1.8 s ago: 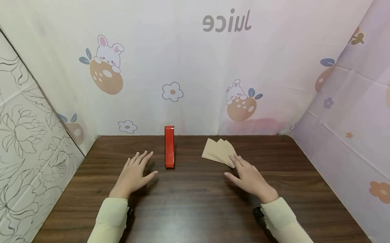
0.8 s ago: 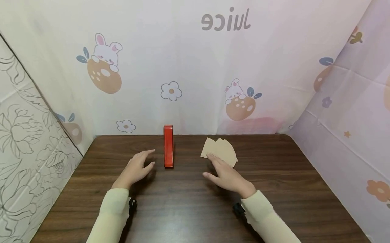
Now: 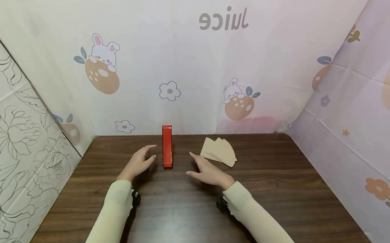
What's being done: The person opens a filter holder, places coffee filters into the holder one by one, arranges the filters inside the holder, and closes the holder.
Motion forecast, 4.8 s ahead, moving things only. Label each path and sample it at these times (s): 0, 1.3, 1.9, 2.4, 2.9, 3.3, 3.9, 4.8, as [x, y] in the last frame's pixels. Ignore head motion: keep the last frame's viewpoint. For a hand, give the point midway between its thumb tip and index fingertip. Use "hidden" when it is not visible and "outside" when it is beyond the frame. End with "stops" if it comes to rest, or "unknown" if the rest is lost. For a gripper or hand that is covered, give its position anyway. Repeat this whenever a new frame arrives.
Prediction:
left hand: [160, 151] [166, 143] [168, 140] stops
right hand: [194, 163] [178, 157] [175, 155] [173, 155] [172, 154] [171, 155] stops

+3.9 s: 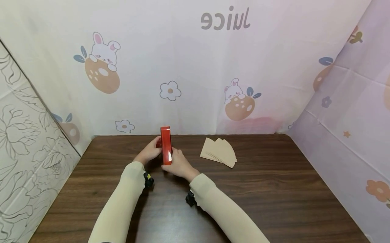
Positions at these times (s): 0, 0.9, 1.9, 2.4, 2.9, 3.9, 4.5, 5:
orange filter holder with translucent hinged lid: [166, 146] [167, 147] [172, 151] [174, 154] [177, 158] [181, 165] [184, 168] [186, 171]
left hand: [169, 143] [169, 143] [171, 147] [173, 150] [174, 155] [179, 163] [181, 167] [183, 172]
right hand: [172, 156] [172, 158] [176, 165] [180, 168] [188, 170] [198, 177] [200, 175] [204, 177]

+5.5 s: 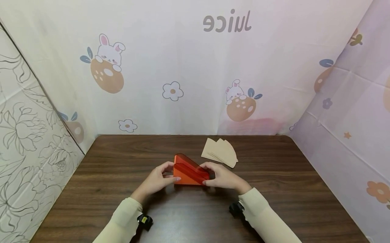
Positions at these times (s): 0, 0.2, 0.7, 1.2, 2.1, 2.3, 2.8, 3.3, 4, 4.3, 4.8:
right hand: [206, 178] [206, 179] [206, 181] [206, 182] [206, 181] [206, 181] [204, 179] [198, 174] [188, 171] [184, 171] [181, 171]

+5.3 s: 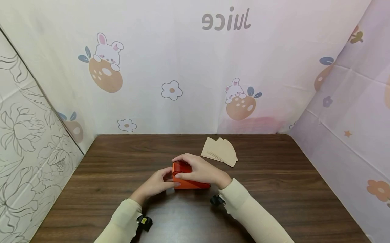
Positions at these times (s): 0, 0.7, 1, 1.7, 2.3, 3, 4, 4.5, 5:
right hand: [181, 170] [184, 168] [188, 167] [202, 164] [215, 163] [232, 166] [240, 169] [240, 167] [242, 161]

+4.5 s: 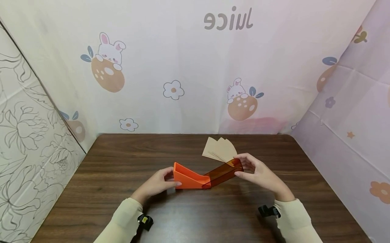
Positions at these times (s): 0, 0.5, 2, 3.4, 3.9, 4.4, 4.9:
right hand: [241, 167] [243, 161] [240, 148] [239, 148] [238, 149] [238, 154] [238, 154]

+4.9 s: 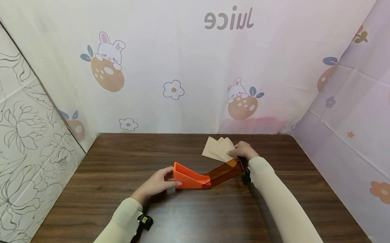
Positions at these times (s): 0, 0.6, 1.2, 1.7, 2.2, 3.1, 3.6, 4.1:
brown paper coffee filter: [227, 151] [227, 151] [228, 150] [228, 149] [228, 146] [223, 144] [220, 144] [215, 144]
right hand: [238, 154] [238, 153] [241, 149] [241, 148] [242, 145] [237, 140] [234, 139] [231, 139]

